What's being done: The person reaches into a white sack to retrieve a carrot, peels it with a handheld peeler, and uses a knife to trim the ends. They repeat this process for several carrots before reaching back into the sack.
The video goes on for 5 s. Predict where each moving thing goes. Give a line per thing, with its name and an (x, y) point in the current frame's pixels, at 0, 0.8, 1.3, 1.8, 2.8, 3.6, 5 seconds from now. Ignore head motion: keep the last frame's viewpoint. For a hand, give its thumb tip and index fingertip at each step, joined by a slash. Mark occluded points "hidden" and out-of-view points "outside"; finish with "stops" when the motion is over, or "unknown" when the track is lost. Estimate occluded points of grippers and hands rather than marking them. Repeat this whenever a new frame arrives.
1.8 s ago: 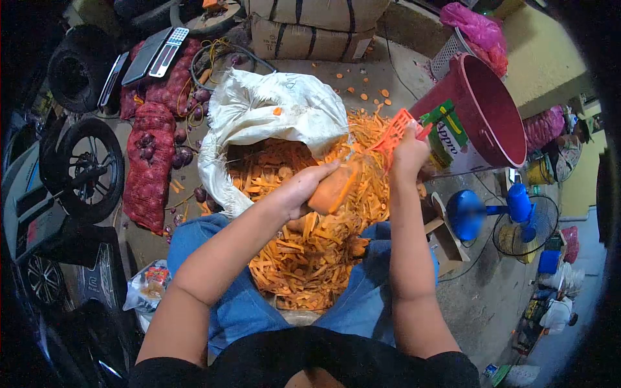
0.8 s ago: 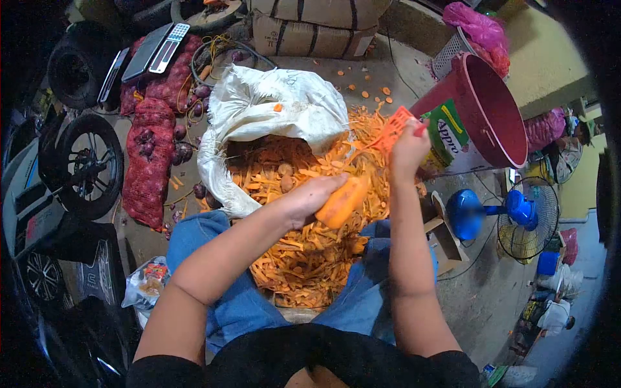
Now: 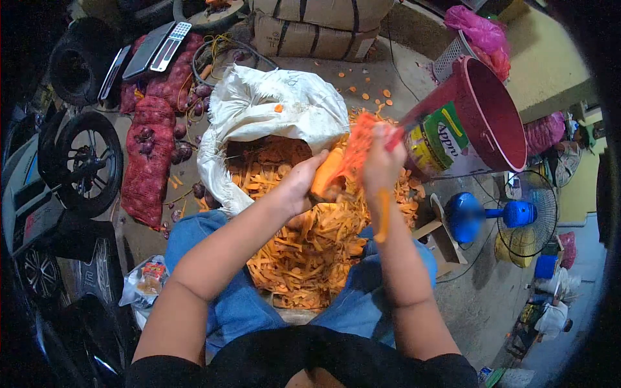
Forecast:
short thick carrot: (327, 173) (318, 160) (325, 161) (326, 160) (325, 166) (311, 163) (317, 150)
orange plastic peeler: (356, 151) (362, 168) (352, 194) (354, 194) (350, 186) (347, 172) (341, 189)
red-handled knife: (396, 138) (381, 142) (346, 168) (347, 170) (346, 163) (356, 138) (337, 160)
left hand: (326, 154)/(343, 164) (333, 158)/(332, 149) (340, 175)/(339, 145) (340, 184)/(338, 137) (341, 176)/(332, 158) (319, 159)/(325, 148) (317, 177)/(324, 155)
right hand: (381, 125)/(373, 135) (372, 137)/(374, 143) (347, 173)/(361, 170) (348, 175)/(361, 169) (344, 167)/(355, 159) (356, 156)/(357, 152) (339, 170)/(350, 165)

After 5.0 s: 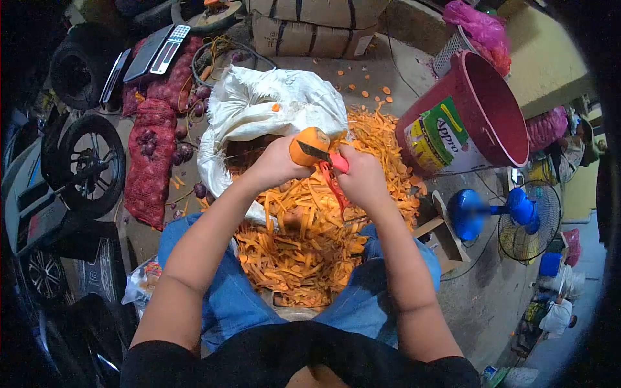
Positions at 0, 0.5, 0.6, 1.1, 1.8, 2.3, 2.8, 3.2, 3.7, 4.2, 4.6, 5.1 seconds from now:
short thick carrot: (309, 147) (313, 158) (314, 159) (317, 182) (314, 223) (533, 90) hidden hidden hidden hidden hidden hidden
orange plastic peeler: (334, 186) (337, 190) (337, 190) (327, 213) (443, 154) (497, 167) (457, 147) (420, 134) (401, 135) (388, 139) stops
red-handled knife: (329, 157) (336, 163) (336, 162) (404, 152) (478, 145) (511, 184) (476, 151) (444, 126) (424, 117) (413, 116) (411, 118) (420, 132)
white woven sack: (267, 117) (267, 117) (267, 117) (267, 117) (267, 117) (267, 117) (267, 117) (263, 104) (268, 102) stops
left hand: (309, 174)/(316, 153) (312, 182)/(318, 153) (314, 184)/(321, 154) (323, 206)/(326, 174) (299, 236)/(298, 220) (505, 103)/(532, 88) (257, 173)/(254, 170) (258, 99)/(261, 97) (255, 83)/(258, 80) (255, 122)/(251, 119) (257, 115)/(256, 118) (300, 123)/(316, 141)
right hand: (331, 167)/(343, 162) (337, 170)/(346, 165) (336, 169)/(345, 164) (318, 187)/(323, 185) (460, 136)/(450, 137) (510, 167)/(502, 160) (467, 135)/(460, 134) (429, 117)/(421, 117) (407, 112)/(401, 114) (396, 115)/(395, 116) (394, 117)/(393, 118) (407, 120)/(397, 121)

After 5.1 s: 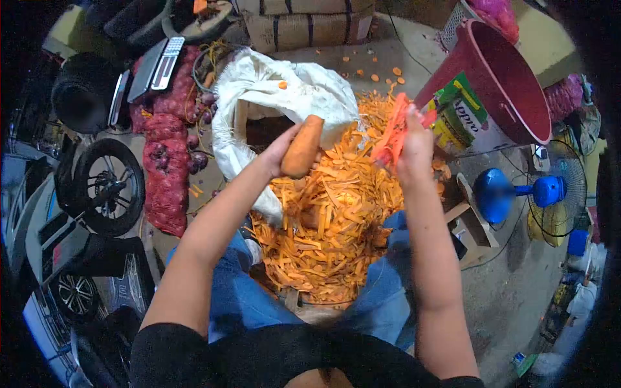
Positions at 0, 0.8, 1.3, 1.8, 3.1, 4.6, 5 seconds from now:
orange plastic peeler: (392, 133) (347, 146) (327, 162) (328, 162) (394, 121) (338, 154) (412, 116)
red-handled knife: (430, 117) (383, 122) (363, 130) (368, 131) (432, 109) (386, 126) (452, 110)
long thick carrot: (303, 146) (331, 188) (326, 181) (328, 178) (344, 194) (329, 171) (338, 179)
left hand: (300, 122)/(320, 139) (321, 152)/(348, 162) (315, 146)/(339, 149) (321, 146)/(344, 153) (340, 162)/(357, 178) (326, 137)/(349, 145) (334, 151)/(356, 166)
right hand: (413, 106)/(403, 107) (369, 113)/(367, 123) (347, 121)/(343, 132) (360, 119)/(354, 132) (416, 99)/(412, 109) (373, 114)/(367, 130) (433, 100)/(422, 108)

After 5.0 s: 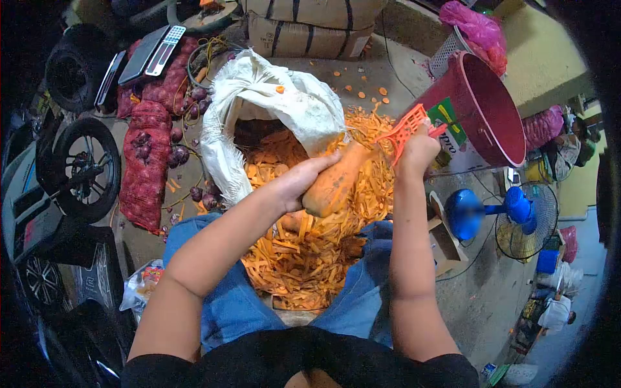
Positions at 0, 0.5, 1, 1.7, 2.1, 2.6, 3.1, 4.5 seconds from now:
orange plastic peeler: (404, 132) (403, 131) (399, 127) (407, 130) (351, 148) (327, 160) (347, 146) (342, 151)
red-handled knife: (440, 130) (436, 129) (433, 125) (444, 130) (393, 128) (369, 139) (392, 129) (382, 132)
long thick carrot: (337, 179) (339, 189) (343, 200) (336, 189) (330, 187) (320, 175) (322, 169) (325, 179)
left hand: (336, 154)/(353, 169) (338, 163)/(352, 179) (346, 171)/(355, 179) (336, 160)/(351, 174) (331, 156)/(346, 168) (319, 145)/(341, 152) (321, 146)/(339, 159) (323, 151)/(340, 159)
right hand: (424, 120)/(413, 125) (419, 119)/(409, 127) (421, 116)/(414, 122) (426, 120)/(417, 124) (380, 119)/(374, 130) (351, 131)/(347, 140) (377, 118)/(366, 125) (372, 120)/(366, 131)

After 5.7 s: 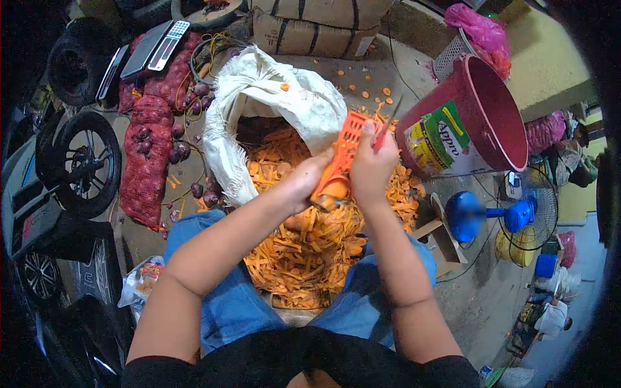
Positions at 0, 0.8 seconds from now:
orange plastic peeler: (342, 156) (414, 130)
red-handled knife: (382, 132) (449, 128)
long thick carrot: (333, 181) (343, 196)
left hand: (330, 149)/(350, 160) (348, 171)/(359, 180)
right hand: (367, 124)/(362, 137) (436, 118)/(426, 125)

